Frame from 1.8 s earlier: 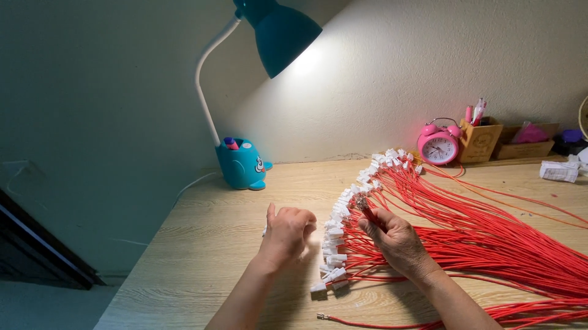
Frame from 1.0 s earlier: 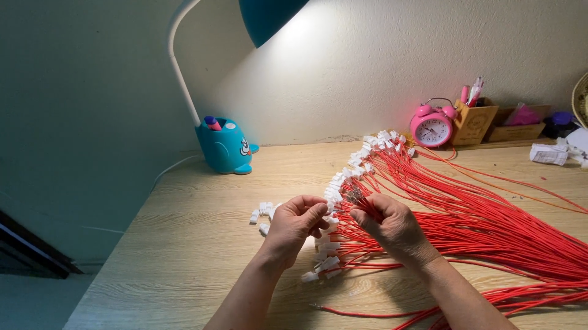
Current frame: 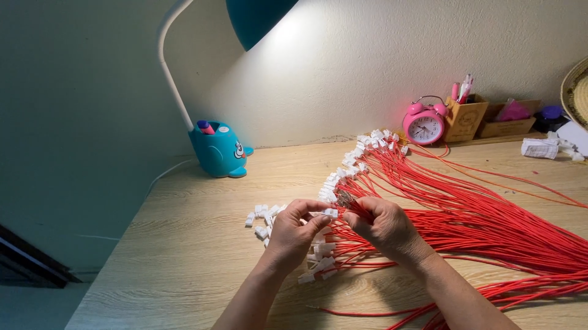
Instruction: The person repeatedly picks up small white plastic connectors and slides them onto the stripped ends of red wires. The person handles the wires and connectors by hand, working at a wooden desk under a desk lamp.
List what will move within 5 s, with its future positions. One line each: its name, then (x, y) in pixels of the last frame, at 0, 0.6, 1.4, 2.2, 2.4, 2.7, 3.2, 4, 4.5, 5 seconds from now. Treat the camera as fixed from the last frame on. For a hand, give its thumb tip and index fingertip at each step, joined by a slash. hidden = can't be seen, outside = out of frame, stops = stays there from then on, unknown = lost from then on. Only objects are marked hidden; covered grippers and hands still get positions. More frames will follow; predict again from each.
bunch of red wires with metal terminals: (355, 207) (357, 198) (352, 201) (354, 204) (362, 199) stops
small white plastic connector: hidden hidden hidden hidden hidden hidden hidden hidden (302, 190) (324, 201)
left hand: (331, 217)/(328, 205) (333, 225)/(332, 217) (328, 207)/(329, 208) (328, 209)/(330, 209) (314, 204)/(315, 199) (285, 208)/(286, 206) (285, 211)/(279, 203) (303, 211)/(299, 201) (305, 196)/(307, 182) (318, 197)/(318, 195)

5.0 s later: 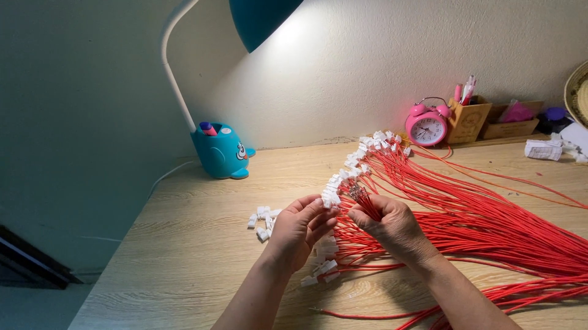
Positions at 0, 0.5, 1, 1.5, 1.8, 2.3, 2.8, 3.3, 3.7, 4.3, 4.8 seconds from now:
small white plastic connector: (327, 203) (333, 207) (336, 209) (338, 210) (339, 210) (339, 209) (336, 207) hidden hidden hidden hidden
left hand: (321, 198)/(321, 197) (329, 202)/(326, 202) (333, 202)/(329, 202) (335, 203)/(331, 205) (337, 204)/(332, 204) (339, 206)/(335, 202) (342, 207)/(333, 202) (338, 198)/(341, 192) (331, 200)/(336, 206) (293, 192)/(294, 188) (294, 221)/(284, 217)
right hand: (352, 213)/(353, 211) (350, 217)/(352, 215) (352, 216)/(354, 214) (350, 218)/(353, 217) (352, 218)/(352, 217) (351, 220)/(352, 218) (348, 210)/(352, 218) (339, 217)/(343, 230) (349, 206)/(352, 211) (352, 207)/(352, 204) (350, 207)/(348, 209)

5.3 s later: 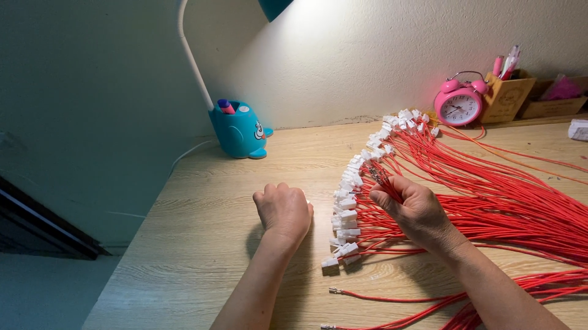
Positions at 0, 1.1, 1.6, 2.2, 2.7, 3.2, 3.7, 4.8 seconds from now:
left hand: (308, 205)/(296, 204) (345, 194)/(348, 186) (352, 195)/(358, 188) (354, 198)/(352, 186) (363, 189)/(365, 186) (350, 183)/(351, 185) (361, 187)/(360, 189) (300, 199)/(296, 191)
right hand: (369, 191)/(369, 193) (375, 194)/(373, 193) (371, 196)/(370, 196) (367, 181)/(366, 195) (354, 196)/(367, 214) (374, 186)/(375, 206) (371, 195)/(376, 214) (378, 192)/(377, 200)

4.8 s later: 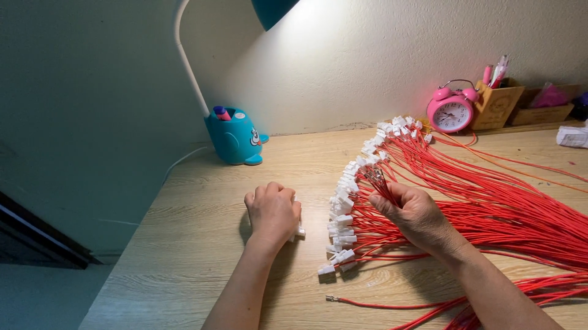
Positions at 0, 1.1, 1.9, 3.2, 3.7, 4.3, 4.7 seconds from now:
bunch of red wires with metal terminals: (382, 188) (387, 187) (385, 189) (386, 192) (385, 183) (372, 195) (380, 188)
small white plastic connector: hidden (341, 195) (347, 194) (353, 197) (351, 202) hidden hidden
left hand: (297, 204)/(292, 197) (332, 183)/(346, 189) (341, 183)/(344, 188) (351, 200)/(361, 191) (350, 202)/(355, 192) (357, 186)/(360, 181) (352, 189)/(357, 186)
right hand: (373, 198)/(373, 205) (371, 197)/(372, 197) (370, 203)/(370, 201) (368, 204)/(366, 200) (371, 193)/(368, 203) (361, 206)/(371, 221) (368, 198)/(370, 206)

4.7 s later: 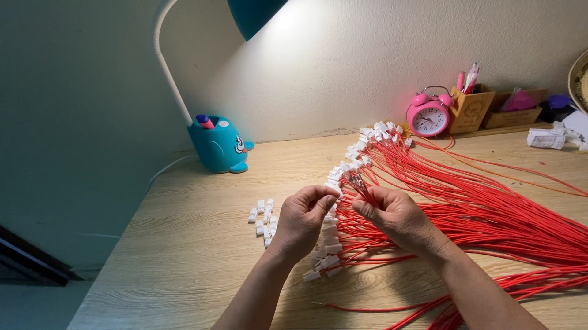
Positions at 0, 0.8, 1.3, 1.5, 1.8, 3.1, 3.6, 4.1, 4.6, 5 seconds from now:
bunch of red wires with metal terminals: (364, 192) (366, 189) (365, 189) (368, 188) (365, 189) (368, 195) (364, 196) (367, 195) (363, 191) (354, 203)
small white plastic connector: hidden hidden hidden (322, 195) (325, 193) (326, 201) (331, 204) (336, 207) (331, 208) hidden
left hand: (337, 195)/(342, 191) (291, 240)/(289, 232) (318, 191)/(315, 182) (320, 190)/(322, 182) (320, 192)/(321, 184) (331, 205)/(330, 192) (340, 210)/(338, 195) (345, 214)/(343, 199) (340, 214)/(338, 196) (340, 198)/(341, 192)
right hand: (352, 203)/(355, 211) (356, 196)/(359, 212) (355, 198)/(359, 210) (357, 194)/(360, 210) (353, 196)/(358, 212) (354, 210)/(355, 211) (349, 214)/(349, 212) (352, 213)/(350, 211) (354, 197)/(356, 214) (341, 214)/(351, 231)

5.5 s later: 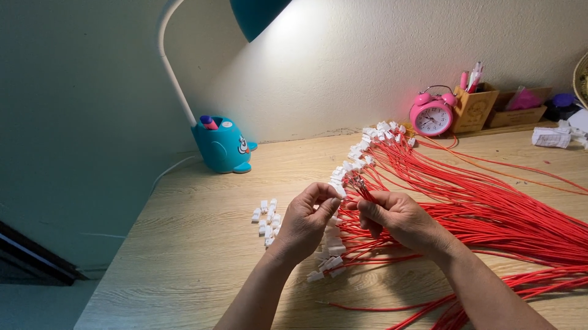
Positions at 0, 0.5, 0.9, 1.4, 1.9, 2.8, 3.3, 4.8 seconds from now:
small white plastic connector: hidden hidden hidden hidden (331, 199) (339, 206) (342, 205) hidden
left hand: (338, 197)/(339, 197) (283, 228)/(286, 217) (287, 231)/(287, 232) (319, 191)/(315, 185) (327, 193)/(332, 191) (337, 204)/(342, 194) (344, 203)/(345, 193) (283, 205)/(286, 195)
right hand: (353, 201)/(358, 224) (356, 203)/(358, 206) (355, 206)/(356, 210) (355, 207)/(357, 207) (354, 210)/(356, 209) (355, 213)/(356, 213) (356, 212)/(354, 212) (349, 204)/(353, 207)

